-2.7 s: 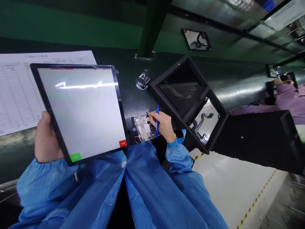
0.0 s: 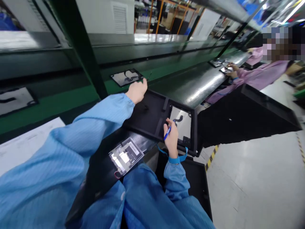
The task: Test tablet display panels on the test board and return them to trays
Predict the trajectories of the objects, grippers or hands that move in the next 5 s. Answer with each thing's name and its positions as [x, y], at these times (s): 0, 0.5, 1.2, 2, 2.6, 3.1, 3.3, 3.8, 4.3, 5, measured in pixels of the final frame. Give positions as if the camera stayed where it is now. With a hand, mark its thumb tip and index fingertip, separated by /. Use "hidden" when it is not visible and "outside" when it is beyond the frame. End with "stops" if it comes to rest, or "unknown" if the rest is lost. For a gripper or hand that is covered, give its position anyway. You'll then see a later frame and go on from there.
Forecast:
tablet display panel: [136, 83] [52, 156] [89, 160] [83, 157] stops
blue pen: [167, 134] [137, 153] [105, 154] [120, 154] [126, 152] [127, 151] [126, 151] [127, 154] [126, 154] [127, 151]
small test circuit board: [126, 156] [125, 154] [126, 152] [123, 155] [130, 149] [130, 149] [129, 150] [127, 154] [127, 153] [128, 148]
left hand: [144, 86]/[148, 77] [22, 177]/outside [71, 164]/[74, 157] [98, 161]/[100, 158] [108, 154]/[110, 153] [110, 153]/[112, 153] [111, 152]/[113, 153] [110, 165]/[114, 159] [111, 162]/[115, 159] [111, 152]/[114, 154]
right hand: [166, 125]/[167, 120] [128, 150]/[124, 145] [90, 153]/[89, 146] [109, 161]/[103, 150] [119, 152]/[113, 144] [119, 151]/[114, 144] [119, 151]/[114, 144] [118, 154]/[117, 145] [117, 154]/[117, 146] [120, 151]/[114, 145]

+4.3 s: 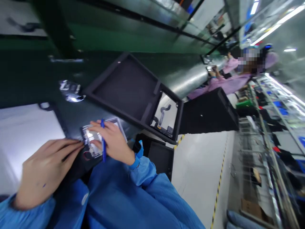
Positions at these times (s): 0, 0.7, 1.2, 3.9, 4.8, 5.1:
tablet display panel: [31, 140] [31, 140] [31, 140] hidden [52, 134] [55, 134]
blue pen: [103, 140] [105, 136] [104, 133] [118, 128] [75, 152] [89, 145]
small test circuit board: [104, 137] [100, 133] [99, 134] [78, 143] stops
left hand: [79, 149]/[86, 145] [79, 137]/[84, 140] [80, 137]/[85, 140] unknown
right hand: [90, 140]/[89, 129] [94, 135]/[86, 127] [89, 134]/[87, 123] [108, 121]/[108, 125] [34, 165]/[76, 105] [61, 140]/[79, 103]

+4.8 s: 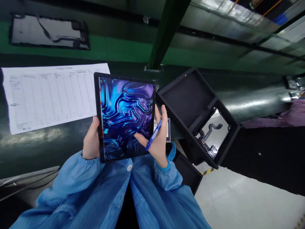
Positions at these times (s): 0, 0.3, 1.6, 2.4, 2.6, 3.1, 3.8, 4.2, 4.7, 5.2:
tablet display panel: [126, 117] [126, 118] hidden [127, 131] [127, 132] [128, 133] [125, 125] [117, 122] [109, 119] [100, 116]
blue pen: [154, 135] [165, 134] [188, 117] [153, 94] [147, 94] [152, 90] [136, 137] [176, 125] [168, 128] [165, 128]
right hand: [135, 132]/[163, 105] [151, 124]/[168, 105] [153, 111]/[159, 124] [139, 92]/[141, 61] [133, 94]/[135, 67] [137, 82]/[135, 77] [126, 134]/[123, 130] [169, 116]/[165, 113] [163, 122]/[160, 121] [156, 123]/[155, 122]

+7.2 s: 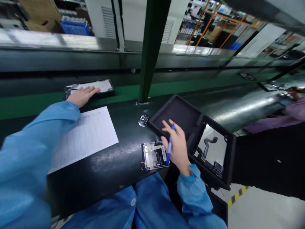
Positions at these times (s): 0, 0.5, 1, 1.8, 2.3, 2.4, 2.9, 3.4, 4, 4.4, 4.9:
tablet display panel: [91, 89] [121, 96] [121, 96] [121, 96] [121, 96] [121, 96] [121, 96] [121, 96] hidden hidden hidden
tablet display panel: [212, 150] [212, 150] [212, 150] [212, 150] [205, 145] [205, 145] [205, 138] [115, 151] [118, 148] [117, 147] [115, 150]
blue pen: [171, 144] [229, 182] [220, 182] [219, 180] [218, 179] [218, 178] [220, 177] [189, 169] [137, 168] [138, 168] [127, 137]
black two-compartment foam tray: [193, 137] [186, 133] [178, 127] [176, 125] [176, 124] [176, 124] [175, 123] [179, 125] stops
left hand: [91, 94]/[99, 89] [168, 119]/[171, 114] [203, 149]/[201, 139] [209, 152]/[208, 147] [199, 143]/[201, 136] [198, 140]/[199, 134] [202, 133]/[201, 122] [112, 153]/[107, 143] [107, 157]/[105, 143] [106, 157]/[107, 144] [106, 154]/[106, 144]
right hand: [163, 138]/[163, 132] [227, 173]/[229, 169] [223, 175]/[223, 169] [219, 171]/[220, 165] [218, 169]/[219, 164] [217, 169]/[219, 164] [220, 167]/[221, 163] [187, 156]/[181, 149] [118, 164]/[126, 170] [119, 162]/[128, 169] [118, 136]/[119, 133]

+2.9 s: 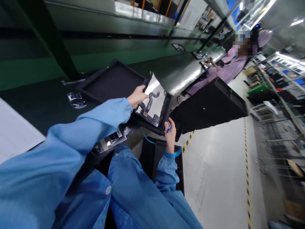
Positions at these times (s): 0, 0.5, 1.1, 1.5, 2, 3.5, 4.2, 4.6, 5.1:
tablet display panel: [152, 101] [36, 148] [42, 144] [39, 143] [34, 148] [45, 141] [45, 141] [45, 141] [47, 145]
blue pen: [169, 128] [135, 130] [80, 153] [81, 153] [54, 125] [102, 128] [103, 128] [100, 130] [92, 145]
small test circuit board: [110, 140] [110, 140] [110, 140] [110, 140] [110, 140] [96, 133] [96, 133] [97, 132] [92, 131]
left hand: [148, 96]/[147, 87] [28, 152]/[16, 144] [29, 159]/[15, 144] [26, 161]/[19, 145] [19, 157]/[13, 146] [82, 141]/[86, 139] [84, 140]/[86, 139] [85, 139]/[87, 139] outside
right hand: [167, 121]/[169, 118] [129, 119]/[127, 116] [49, 161]/[65, 161] [51, 158]/[68, 160] [37, 128]/[35, 124] [91, 126]/[88, 125] [92, 126]/[89, 125] [88, 136]/[86, 126] [83, 142]/[73, 137]

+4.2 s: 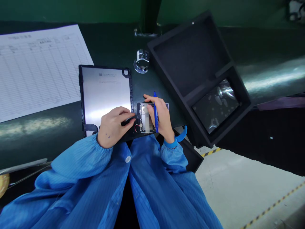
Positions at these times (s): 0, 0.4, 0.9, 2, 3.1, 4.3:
tablet display panel: [107, 101] [107, 101] [107, 106] [107, 108] [115, 104] [117, 109]
blue pen: [156, 113] [151, 113] [141, 125] [169, 124] [154, 121] [178, 90]
small test circuit board: [152, 118] [153, 117] [158, 120] stops
left hand: [134, 116]/[135, 115] [136, 115]/[136, 114] [67, 128]/[67, 111] [68, 96]/[86, 100] [65, 94]/[91, 94] [57, 111]/[89, 107]
right hand: [147, 105]/[144, 101] [139, 113]/[141, 101] [134, 118]/[127, 108] [153, 109]/[153, 94] [139, 114]/[160, 82] [164, 71]/[160, 75]

